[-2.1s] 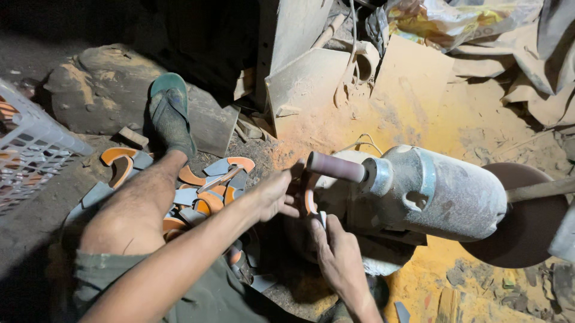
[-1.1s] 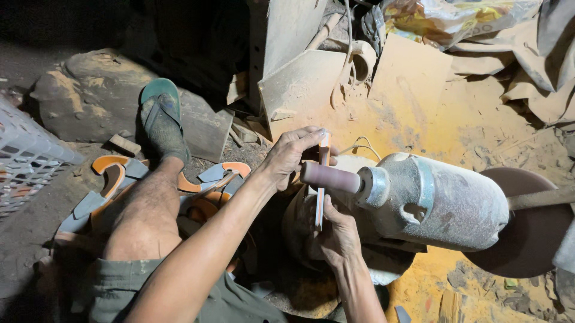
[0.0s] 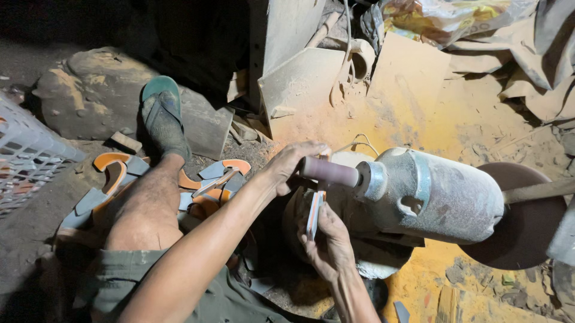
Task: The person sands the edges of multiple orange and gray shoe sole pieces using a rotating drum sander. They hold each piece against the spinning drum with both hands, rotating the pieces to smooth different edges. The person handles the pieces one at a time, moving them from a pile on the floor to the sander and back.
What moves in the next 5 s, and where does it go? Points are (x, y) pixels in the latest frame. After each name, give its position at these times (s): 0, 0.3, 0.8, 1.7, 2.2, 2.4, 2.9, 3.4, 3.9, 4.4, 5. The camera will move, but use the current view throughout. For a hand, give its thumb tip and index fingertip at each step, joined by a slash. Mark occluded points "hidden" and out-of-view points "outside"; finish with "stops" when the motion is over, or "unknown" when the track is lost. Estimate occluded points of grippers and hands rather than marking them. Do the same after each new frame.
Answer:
curved orange and gray sole piece: (318, 196) (318, 210) (320, 185) (319, 195) (319, 210) (319, 217) (320, 193) (319, 208) (322, 214) (314, 225) (314, 212)
left hand: (320, 147)/(324, 157) (317, 167)/(321, 172) (308, 134)/(313, 139) (318, 148)/(323, 151) (318, 168)/(323, 175) (315, 179)/(326, 190) (319, 138)/(326, 149) (315, 172)/(321, 179) (314, 177)/(320, 183) (312, 194)/(321, 196) (314, 184)/(324, 177)
right hand: (325, 208)/(313, 210) (320, 223)/(309, 209) (331, 193)/(322, 195) (323, 207)/(315, 196) (318, 222)/(311, 212) (317, 230)/(308, 225) (329, 202)/(317, 195) (323, 223)/(311, 220) (321, 215)/(306, 209) (321, 218)/(300, 223) (321, 199)/(306, 216)

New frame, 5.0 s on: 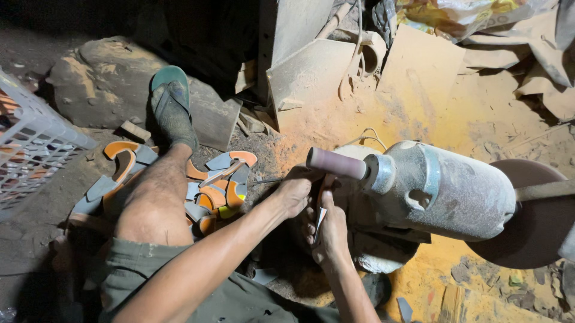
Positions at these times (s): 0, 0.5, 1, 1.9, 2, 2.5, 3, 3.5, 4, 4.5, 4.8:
curved orange and gray sole piece: (321, 205) (321, 212) (332, 176) (338, 151) (338, 151) (334, 160) (330, 157) (332, 151) (334, 161) (310, 194) (323, 195)
left hand: (322, 177)/(331, 171) (321, 181)/(335, 179) (312, 182)/(323, 180) (327, 159)/(330, 158) (327, 158)/(330, 158) (320, 172)/(327, 172) (326, 170)/(334, 167) (327, 165)/(333, 162) (321, 182)/(331, 178) (298, 194)/(304, 186) (292, 177)/(296, 171)
right hand: (328, 192)/(312, 208) (328, 207)/(308, 219) (306, 193)/(308, 198) (310, 179)/(309, 192) (311, 178)/(311, 193) (310, 189)/(311, 201) (326, 193)/(329, 206) (327, 187)/(329, 196) (324, 199)/(327, 200) (352, 198)/(334, 194) (353, 205)/(333, 205)

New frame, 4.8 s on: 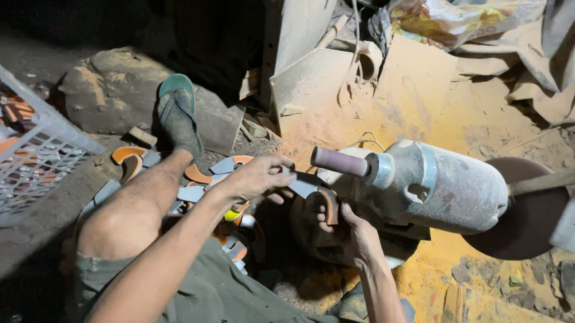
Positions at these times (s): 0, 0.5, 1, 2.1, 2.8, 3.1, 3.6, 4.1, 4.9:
curved orange and gray sole piece: (319, 193) (323, 191) (331, 169) (327, 190) (333, 177) (334, 165) (331, 190) (326, 194) (331, 194)
left hand: (290, 175)/(293, 170) (318, 176)/(326, 170) (324, 150)/(331, 151) (320, 178)/(329, 174) (323, 160)/(330, 156) (326, 148)/(336, 146) (322, 179)/(330, 184) stops
right hand: (348, 202)/(329, 203) (301, 200)/(306, 214) (313, 183)/(315, 197) (309, 197)/(311, 211) (315, 185)/(315, 197) (316, 185)/(315, 196) (312, 201)/(315, 216) (311, 208)/(313, 219) (320, 209)/(323, 218)

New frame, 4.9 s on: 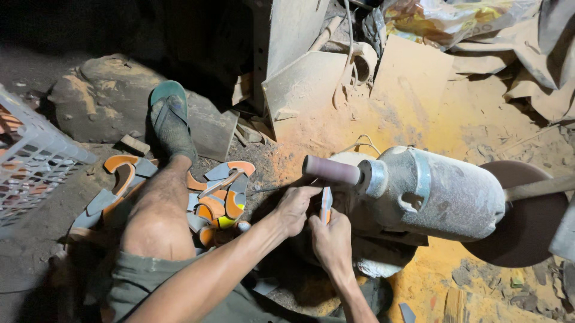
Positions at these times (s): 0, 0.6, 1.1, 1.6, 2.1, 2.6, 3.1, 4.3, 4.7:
curved orange and gray sole piece: (326, 204) (327, 199) (326, 201) (301, 223) (305, 217) (309, 229) (316, 225) (322, 197) (319, 203)
left hand: (319, 187)/(325, 191) (317, 174)/(323, 170) (318, 180)/(327, 169) (300, 197)/(305, 186) (302, 190)/(303, 182) (305, 192)/(304, 187) (308, 192)/(317, 197) (316, 152)/(322, 159) (315, 160)/(323, 166)
right hand: (315, 220)/(319, 229) (311, 195)/(313, 204) (311, 201)/(314, 211) (367, 243)/(380, 225) (381, 228)/(399, 216) (351, 226)/(370, 213) (322, 206)/(309, 215) (328, 179)/(318, 189) (325, 189)/(316, 201)

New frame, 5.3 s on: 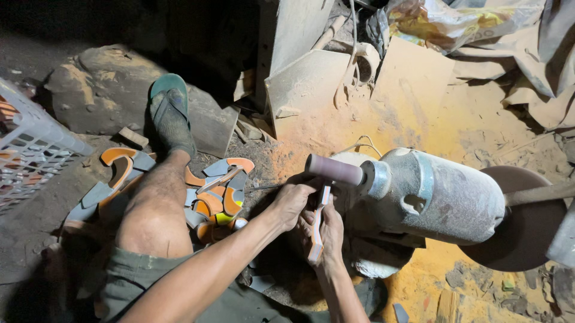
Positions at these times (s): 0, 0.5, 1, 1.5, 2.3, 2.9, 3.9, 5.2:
curved orange and gray sole piece: (319, 222) (319, 228) (326, 209) (330, 197) (318, 229) (321, 195) (318, 225) hidden
left hand: (317, 187)/(326, 192) (320, 192)/(332, 194) (320, 179)/(328, 187) (323, 164)/(326, 170) (318, 195)/(326, 202) (316, 154)/(323, 155) (311, 195)/(320, 193) (253, 300)/(262, 288)
right hand: (334, 197)/(316, 214) (334, 208)/(318, 221) (333, 191)/(326, 199) (337, 184)/(330, 185) (326, 216)/(310, 228) (321, 186)/(314, 196) (319, 219)/(311, 223) (320, 318)/(311, 290)

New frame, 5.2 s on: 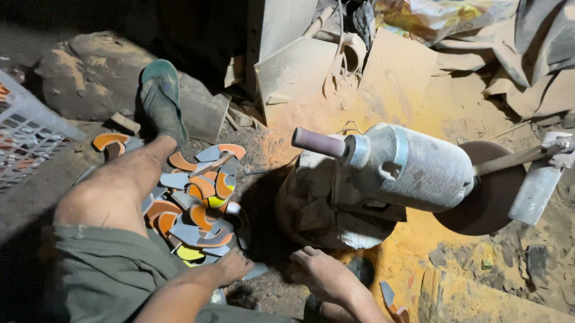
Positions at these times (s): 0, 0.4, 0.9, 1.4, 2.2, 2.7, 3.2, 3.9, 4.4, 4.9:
curved orange and gray sole piece: (254, 270) (278, 248) (296, 188) (298, 174) (301, 171) (306, 144) (310, 132) (302, 172) (305, 174) (297, 174)
left hand: (240, 275)/(249, 264) (280, 251)/(275, 258) (291, 165)/(299, 167) (296, 154)/(308, 157) (298, 152)/(305, 145) (298, 122)/(303, 123) (304, 112)/(309, 113) (298, 151)/(305, 147) (302, 153)/(312, 157) (296, 156)/(301, 147)
right hand: (300, 280)/(293, 256) (291, 261)/(283, 224) (280, 214)/(284, 185) (283, 196)/(287, 186) (285, 190)/(287, 179) (292, 167)/(294, 178) (301, 162)/(299, 166) (287, 189)/(290, 174) (286, 198)/(285, 191) (263, 188)/(265, 182)

